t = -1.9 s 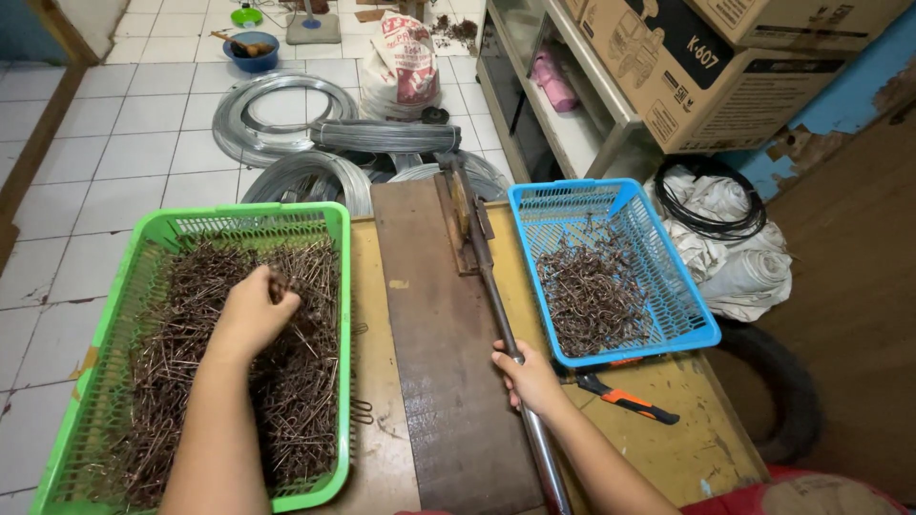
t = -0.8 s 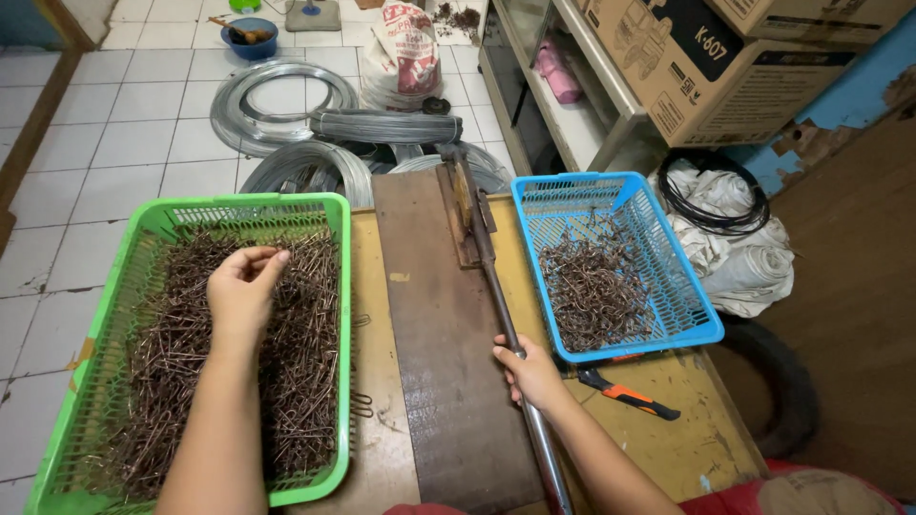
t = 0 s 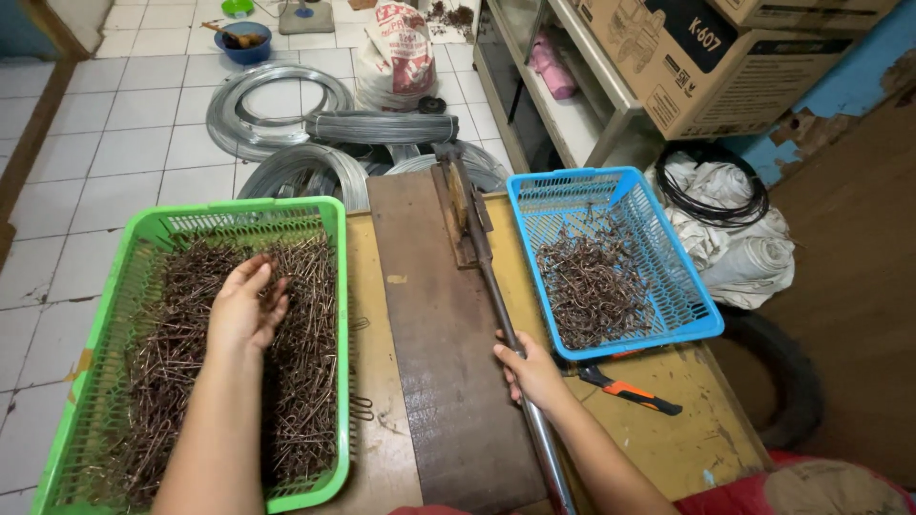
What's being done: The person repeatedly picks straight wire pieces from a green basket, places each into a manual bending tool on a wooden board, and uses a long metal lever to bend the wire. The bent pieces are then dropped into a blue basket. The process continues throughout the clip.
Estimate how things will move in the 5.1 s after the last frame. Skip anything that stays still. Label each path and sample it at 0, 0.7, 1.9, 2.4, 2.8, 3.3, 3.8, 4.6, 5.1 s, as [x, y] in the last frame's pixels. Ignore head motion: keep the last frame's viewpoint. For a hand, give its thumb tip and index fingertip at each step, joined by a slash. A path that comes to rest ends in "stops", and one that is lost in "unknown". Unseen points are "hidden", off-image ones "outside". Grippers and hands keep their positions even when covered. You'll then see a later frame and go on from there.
long metal lever: [512, 340] [514, 350] [528, 306] [523, 300] [523, 307] [526, 337] stops
copper-colored wire piece: [270, 275] [337, 276] [460, 228] [458, 228] [462, 229] [473, 223] stops
left hand: [264, 270]/[261, 260] [339, 285]/[339, 262] [447, 226]/[452, 218] [449, 226]/[448, 221] [456, 227]/[454, 220] [458, 226]/[453, 222] [456, 226]/[455, 223] stops
right hand: [496, 348]/[498, 335] [498, 366]/[511, 313] [513, 315]/[516, 278] [526, 311]/[516, 279] [526, 318]/[516, 286] [516, 345]/[517, 311] [516, 346]/[518, 312] [511, 344]/[516, 311] [509, 343]/[515, 310]

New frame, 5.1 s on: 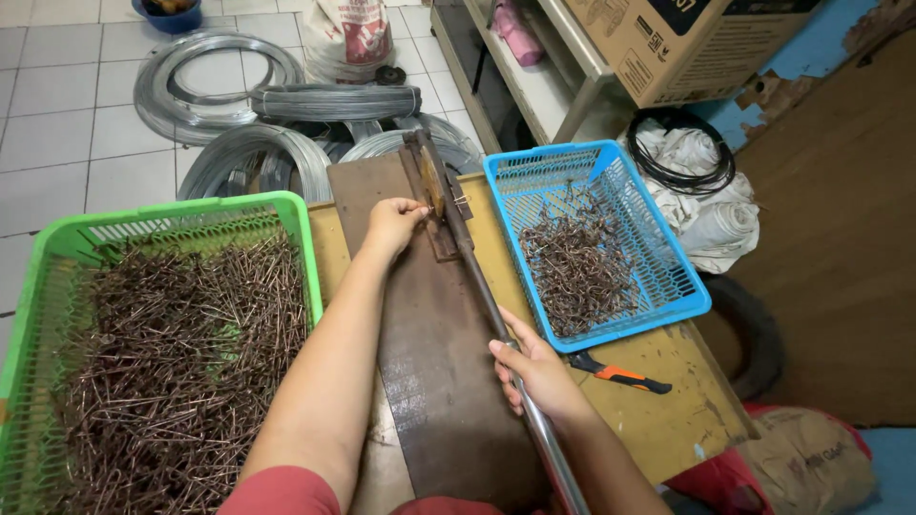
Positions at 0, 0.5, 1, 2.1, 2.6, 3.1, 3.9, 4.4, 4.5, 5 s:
left hand: [428, 209]/[429, 211] [431, 209]/[431, 210] [558, 291]/[555, 239] [554, 292]/[557, 251] [545, 288]/[557, 252] [548, 290]/[552, 250] [543, 278]/[544, 235] [421, 228]/[412, 200] [415, 219]/[408, 195] [421, 213]/[422, 207]
right hand: [491, 346]/[495, 306] [492, 347]/[494, 308] [491, 347]/[494, 309] [501, 359]/[493, 346] [500, 356]/[497, 349] [495, 355]/[492, 345] [497, 358]/[491, 345] [496, 363]/[491, 351] [491, 366]/[491, 348] [489, 357]/[497, 331]

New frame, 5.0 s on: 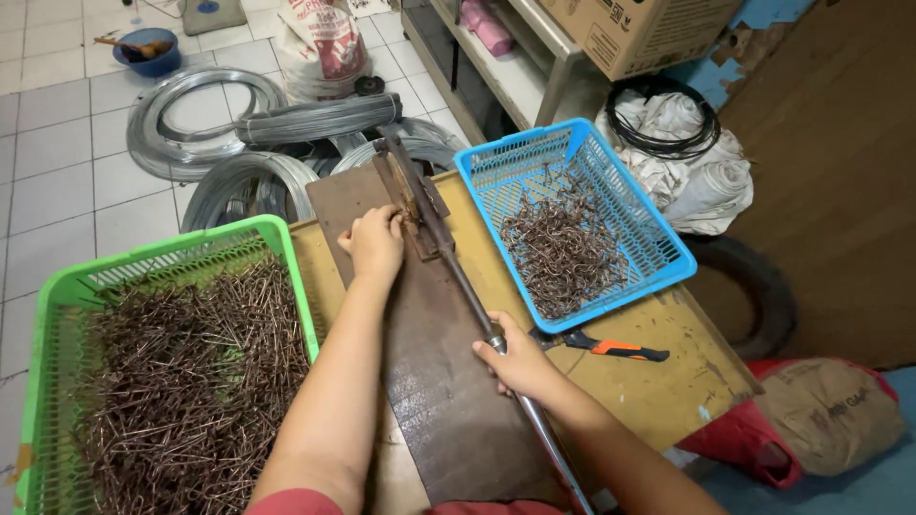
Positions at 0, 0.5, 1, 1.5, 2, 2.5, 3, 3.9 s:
long metal lever: [491, 332] [494, 292] [498, 301] [494, 331] [487, 329] stops
copper-colored wire piece: [409, 216] [417, 228] [441, 270] [446, 256] [447, 265] hidden hidden hidden
left hand: [397, 218]/[399, 212] [407, 232]/[412, 231] [436, 298]/[446, 292] [443, 281]/[451, 272] [450, 278]/[455, 269] [509, 265]/[518, 240] [495, 271]/[502, 252] [233, 301]/[216, 294]
right hand: [476, 347]/[483, 321] [478, 284]/[482, 253] [484, 313]/[488, 270] [475, 345]/[484, 313] [469, 342]/[479, 317] [460, 343]/[474, 301] [462, 341]/[467, 299] [466, 336]/[472, 295]

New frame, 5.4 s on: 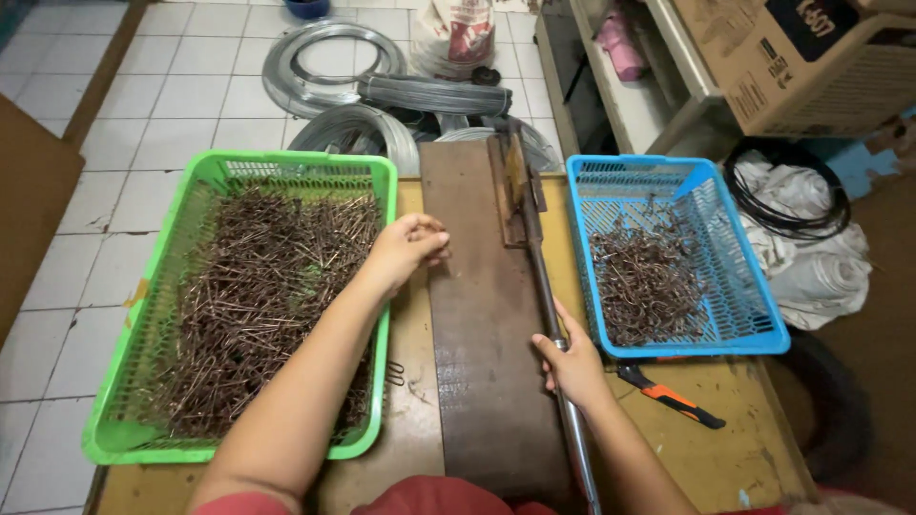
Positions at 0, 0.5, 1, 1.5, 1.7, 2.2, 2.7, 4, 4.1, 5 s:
copper-colored wire piece: [442, 252] [474, 190] [496, 197] [503, 200] [506, 200] [505, 200] [517, 201] stops
left hand: [449, 237]/[443, 224] [473, 172]/[464, 170] [478, 181]/[470, 178] [499, 194]/[489, 196] [501, 194]/[491, 198] [488, 195]/[488, 184] [495, 200]/[498, 199] stops

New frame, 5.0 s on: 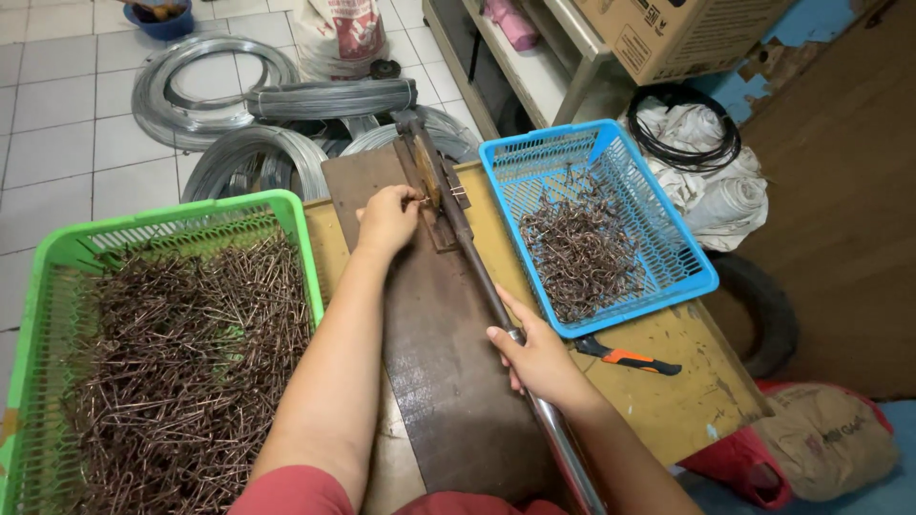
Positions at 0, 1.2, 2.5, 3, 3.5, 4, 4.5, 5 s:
left hand: [416, 203]/[421, 197] [565, 279]/[556, 241] [567, 280]/[562, 236] [446, 213]/[416, 189] [436, 214]/[431, 221] [432, 213]/[427, 189] [420, 201]/[422, 202] [419, 202]/[419, 206]
right hand: [493, 332]/[495, 289] [499, 339]/[499, 314] [503, 342]/[504, 315] [502, 342]/[501, 335] [500, 342]/[498, 332] [496, 342]/[501, 321] [495, 339]/[498, 313] [503, 322]/[503, 291]

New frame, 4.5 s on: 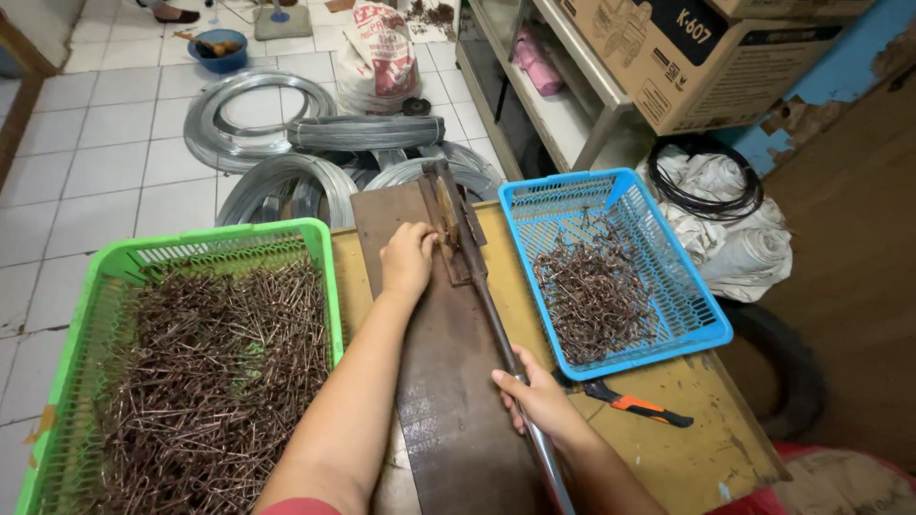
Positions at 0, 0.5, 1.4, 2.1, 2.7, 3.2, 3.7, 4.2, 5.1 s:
long metal lever: [515, 370] [518, 354] [515, 355] [518, 352] [515, 350] [516, 347] [514, 349] [512, 355] [522, 327]
left hand: [434, 235]/[436, 236] [433, 236]/[433, 239] [432, 239]/[434, 241] [436, 242]/[441, 242] [436, 243]/[442, 245] [436, 249]/[440, 250] [435, 246]/[436, 251] [448, 246]/[446, 240] [450, 254]/[449, 246]
right hand: [496, 374]/[501, 348] [503, 358]/[506, 327] [499, 361]/[500, 334] [502, 358]/[498, 335] [499, 356]/[495, 334] [500, 353]/[498, 333] [498, 354]/[498, 333] [495, 361]/[492, 343] [514, 333]/[509, 304]

